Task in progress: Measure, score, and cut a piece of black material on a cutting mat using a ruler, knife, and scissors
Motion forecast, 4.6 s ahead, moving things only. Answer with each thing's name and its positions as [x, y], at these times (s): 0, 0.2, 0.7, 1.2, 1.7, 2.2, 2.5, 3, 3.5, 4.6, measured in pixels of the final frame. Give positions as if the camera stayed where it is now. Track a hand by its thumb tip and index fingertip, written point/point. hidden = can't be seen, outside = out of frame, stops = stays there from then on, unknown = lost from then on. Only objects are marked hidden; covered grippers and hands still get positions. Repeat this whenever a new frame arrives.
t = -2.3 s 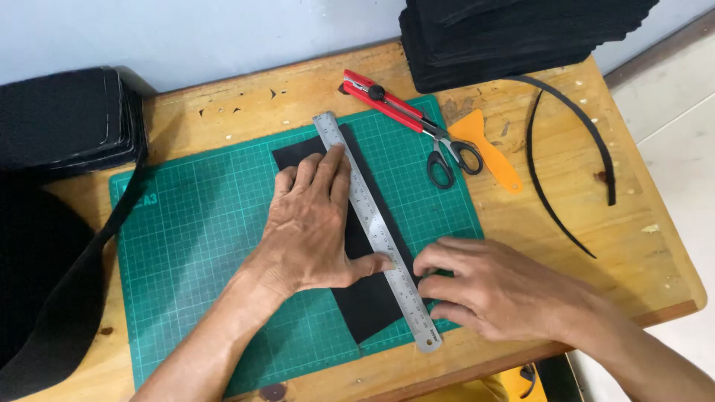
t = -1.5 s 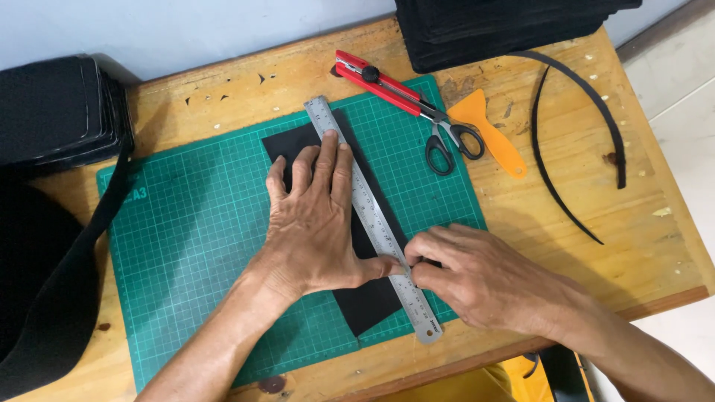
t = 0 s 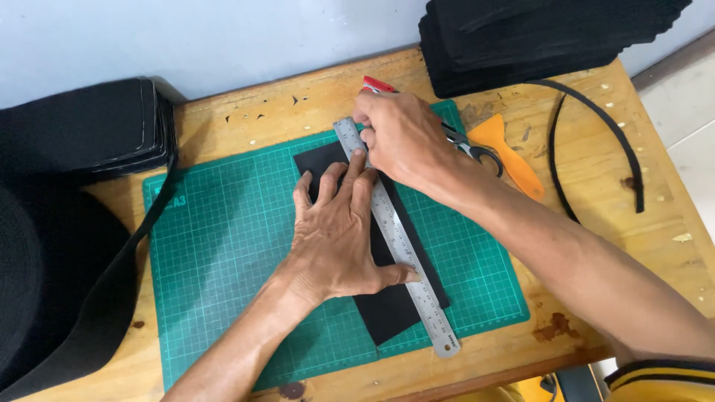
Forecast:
red utility knife: [382, 87] [382, 87] [382, 87] [381, 94] [453, 155] [437, 190] [410, 167] [392, 165] [378, 167] [402, 217]
left hand: [415, 278]/[372, 166] [414, 278]/[370, 177] [415, 281]/[373, 189] [413, 267]/[372, 177] [413, 268]/[373, 190] [413, 269]/[377, 179] [414, 270]/[375, 175] [415, 269]/[376, 178] [414, 269]/[379, 176] [408, 265]/[374, 175]
right hand: [369, 129]/[360, 121] [370, 130]/[355, 121] [366, 126]/[352, 124] [381, 114]/[389, 77] [459, 169]/[477, 168] [457, 227]/[428, 162] [414, 184]/[408, 137] [394, 178]/[391, 140] [383, 196]/[379, 140] [408, 249]/[398, 192]

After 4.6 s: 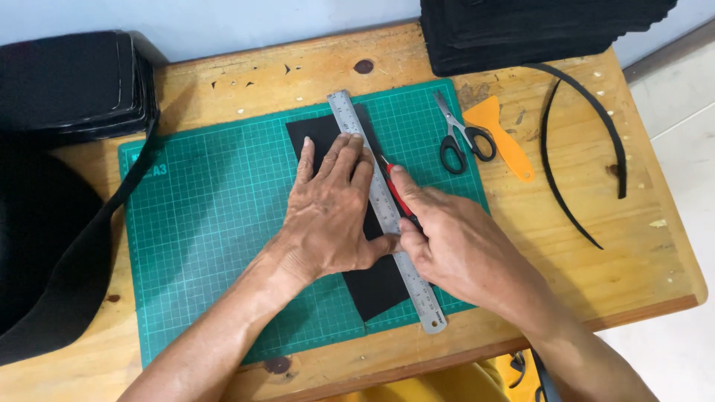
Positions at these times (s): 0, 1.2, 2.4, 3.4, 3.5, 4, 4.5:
red utility knife: [398, 193] [438, 296] [422, 164] [379, 147] [376, 147] [374, 155] [414, 233]
black rectangular piece of material: [371, 224] [367, 277] stops
right hand: [402, 226]/[394, 168] [454, 345]/[440, 278] [422, 184]/[416, 137] [380, 165]/[381, 117] [379, 168]/[375, 114] [383, 185]/[374, 128] [413, 264]/[405, 203]

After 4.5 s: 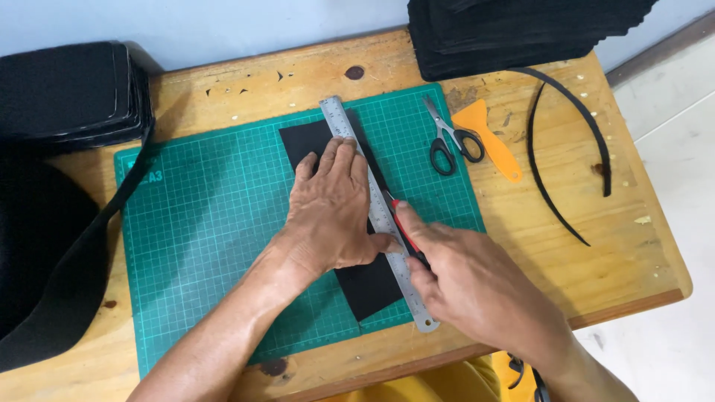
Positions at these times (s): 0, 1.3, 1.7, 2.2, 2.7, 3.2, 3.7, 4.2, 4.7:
red utility knife: [407, 231] [399, 159] [377, 146] [371, 146] [369, 145] [370, 145] [357, 138] [399, 160] [368, 141]
thin black offcut strip: hidden [415, 232] [415, 232] [415, 232] [415, 232] [415, 232] [415, 232] [366, 122] [359, 124]
right hand: [406, 262]/[397, 203] [394, 176]/[393, 130] [372, 160]/[371, 117] [372, 163]/[369, 116] [372, 163]/[370, 118] [374, 163]/[372, 117] [366, 168]/[360, 115] [404, 186]/[404, 130] [371, 157]/[365, 112]

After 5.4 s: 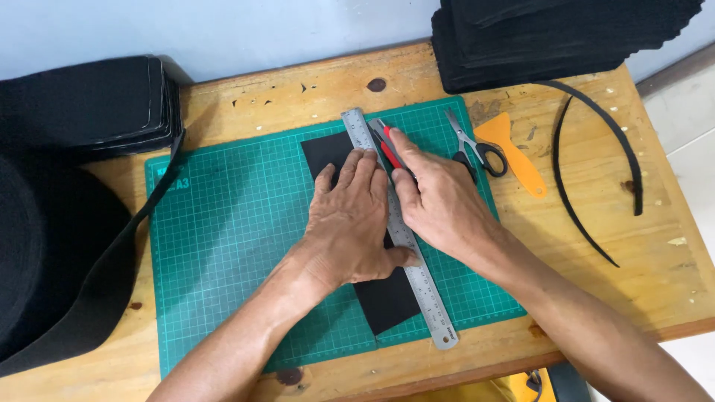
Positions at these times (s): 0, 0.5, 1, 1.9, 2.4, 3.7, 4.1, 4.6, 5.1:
steel ruler: [399, 227] [397, 229] [399, 228] [399, 228] [398, 229] [412, 170] [436, 167] [449, 175] [449, 175]
red utility knife: [393, 154] [377, 136] [409, 165] [391, 71] [439, 120] [430, 129] stops
black rectangular piece of material: [383, 291] [382, 291] [383, 291] [382, 293] [380, 290] [350, 231] [310, 213] [229, 110] [205, 106]
orange plastic scraper: [512, 152] [512, 152] [512, 152] [512, 152] [512, 152] [512, 152] [512, 152] [509, 138] [527, 145]
thin black offcut strip: [377, 138] [378, 135] [380, 132] [474, 217] [480, 246] [493, 183] stops
left hand: [418, 264]/[384, 172] [418, 264]/[384, 172] [419, 265]/[379, 170] [419, 263]/[380, 172] [417, 264]/[378, 164] [309, 166]/[303, 144] [261, 146]/[265, 135] [147, 60]/[139, 48] [126, 49]/[105, 34]
right hand: [399, 171]/[392, 129] [392, 181]/[381, 128] [411, 195]/[411, 140] [401, 109]/[409, 95] [432, 153]/[452, 126] [414, 186]/[409, 166] [446, 171]/[439, 166] [520, 160]/[522, 151] [524, 158]/[537, 164]

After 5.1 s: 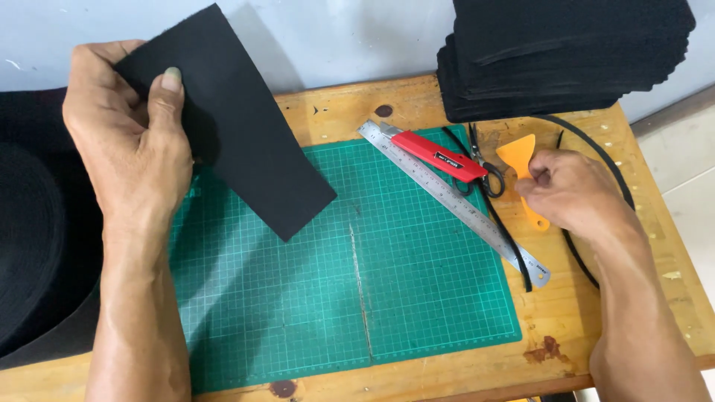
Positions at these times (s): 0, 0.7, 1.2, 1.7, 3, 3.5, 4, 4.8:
black rectangular piece of material: [230, 123] [320, 144] [389, 221] [405, 249] [380, 257] [381, 264] [365, 199] [369, 202]
orange plastic scraper: [523, 173] [560, 128] [471, 209] [419, 217] [352, 214] [324, 180] [324, 213] [353, 222]
left hand: [168, 71]/[151, 58] [334, 178]/[354, 177] [437, 328]/[417, 250] [413, 325]/[440, 295] [420, 341]/[440, 320] [416, 339]/[438, 306] [415, 344]/[436, 320] [413, 339]/[441, 315]
right hand: [523, 186]/[535, 193] [563, 151]/[568, 136] [472, 225]/[458, 170] [430, 239]/[412, 207] [386, 243]/[370, 221] [366, 200]/[347, 192] [364, 244]/[346, 220] [387, 250]/[370, 231]

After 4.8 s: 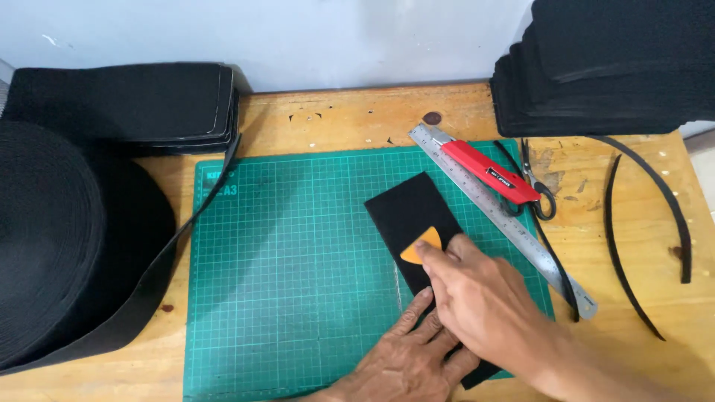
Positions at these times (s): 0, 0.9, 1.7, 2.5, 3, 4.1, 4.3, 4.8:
black rectangular piece of material: [416, 216] [433, 266] [427, 252] [385, 256] [395, 265] [402, 264] [398, 259] [393, 264]
orange plastic scraper: [422, 247] [437, 208] [539, 229] [402, 237] [422, 251] [448, 257] [448, 252] [448, 261]
left hand: [458, 366]/[491, 343] [460, 365]/[484, 333] [441, 324]/[407, 240] [447, 390]/[420, 294] [447, 396]/[417, 294] [444, 386]/[426, 293] [445, 384]/[429, 289] [452, 400]/[428, 300]
right hand: [434, 269]/[414, 246] [449, 228]/[430, 203] [547, 248]/[540, 215] [412, 257]/[395, 235] [436, 274]/[415, 245] [457, 280]/[440, 252] [456, 274]/[441, 249] [454, 284]/[442, 256]

